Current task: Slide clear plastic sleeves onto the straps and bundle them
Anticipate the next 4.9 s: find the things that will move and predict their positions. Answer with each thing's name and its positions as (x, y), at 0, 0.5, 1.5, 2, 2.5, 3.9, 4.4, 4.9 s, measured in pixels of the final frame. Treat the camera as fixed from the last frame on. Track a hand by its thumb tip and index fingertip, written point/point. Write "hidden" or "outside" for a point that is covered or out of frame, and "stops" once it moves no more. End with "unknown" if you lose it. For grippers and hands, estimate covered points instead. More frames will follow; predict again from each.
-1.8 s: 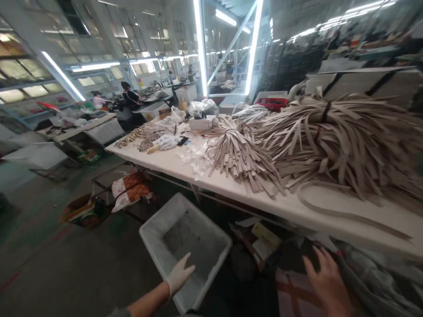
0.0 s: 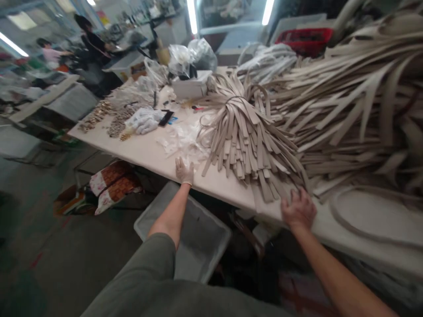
beige straps in clear plastic sleeves: hidden hidden hidden hidden hidden (172, 134) (193, 225) (211, 238)
left hand: (190, 162)/(178, 157) (183, 159)/(176, 157) (288, 126)/(285, 121) unknown

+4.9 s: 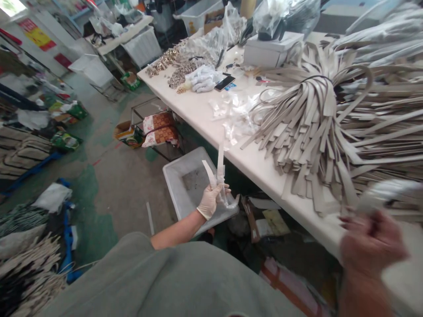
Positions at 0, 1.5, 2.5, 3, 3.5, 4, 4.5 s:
beige straps in clear plastic sleeves: (228, 201) (211, 219) (225, 181) stops
left hand: (224, 184)/(223, 183) (208, 196)/(216, 199) unknown
right hand: (322, 206)/(324, 197) (214, 219)/(214, 231) (256, 195)/(260, 183) (288, 188)/(300, 182) stops

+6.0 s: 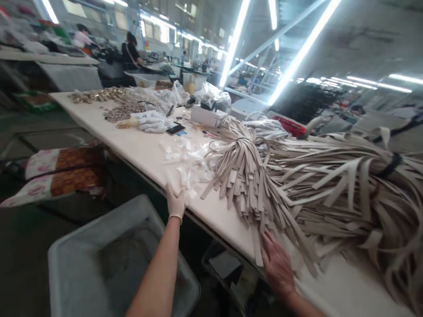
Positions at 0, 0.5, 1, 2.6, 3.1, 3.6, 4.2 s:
large bunch of clear plastic sleeves: (190, 161) (190, 161) (190, 161) hidden hidden hidden (280, 145)

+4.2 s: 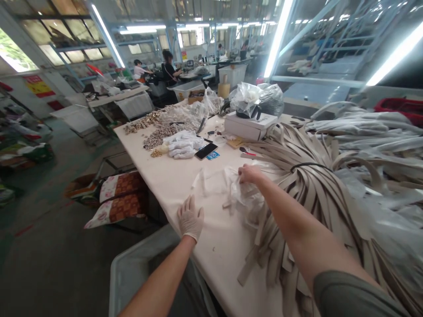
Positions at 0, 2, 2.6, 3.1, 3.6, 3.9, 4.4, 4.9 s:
small bunch of clear plastic sleeves: (243, 187) outside hidden hidden hidden hidden hidden hidden
few clear plastic sleeves: (210, 181) (210, 181) (210, 181) (268, 175) outside hidden hidden hidden
single clear plastic sleeve: hidden hidden hidden hidden (249, 177) (249, 177) (276, 190) outside
right hand: (241, 182)/(238, 174) (269, 176)/(277, 173) (226, 198)/(239, 191) (270, 178)/(272, 177) outside (248, 186)/(248, 170) (278, 183)/(271, 186) outside

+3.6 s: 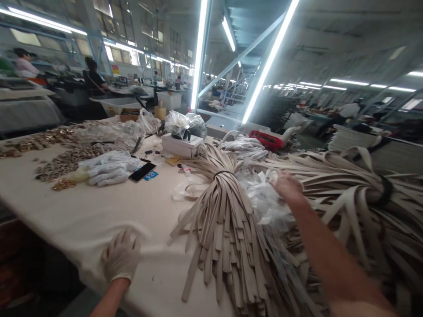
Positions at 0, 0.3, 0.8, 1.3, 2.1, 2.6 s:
single clear plastic sleeve: (185, 188) (185, 188) (203, 196) (273, 252) hidden hidden
left hand: (136, 238)/(132, 229) (136, 237)/(131, 229) (136, 238)/(132, 228) (136, 237)/(131, 228) (190, 222)/(191, 217) (190, 220)/(186, 216)
right hand: (268, 174)/(271, 173) (184, 198)/(184, 184) (203, 190)/(200, 194) (311, 288)/(297, 266) outside/(284, 293) outside/(286, 294)

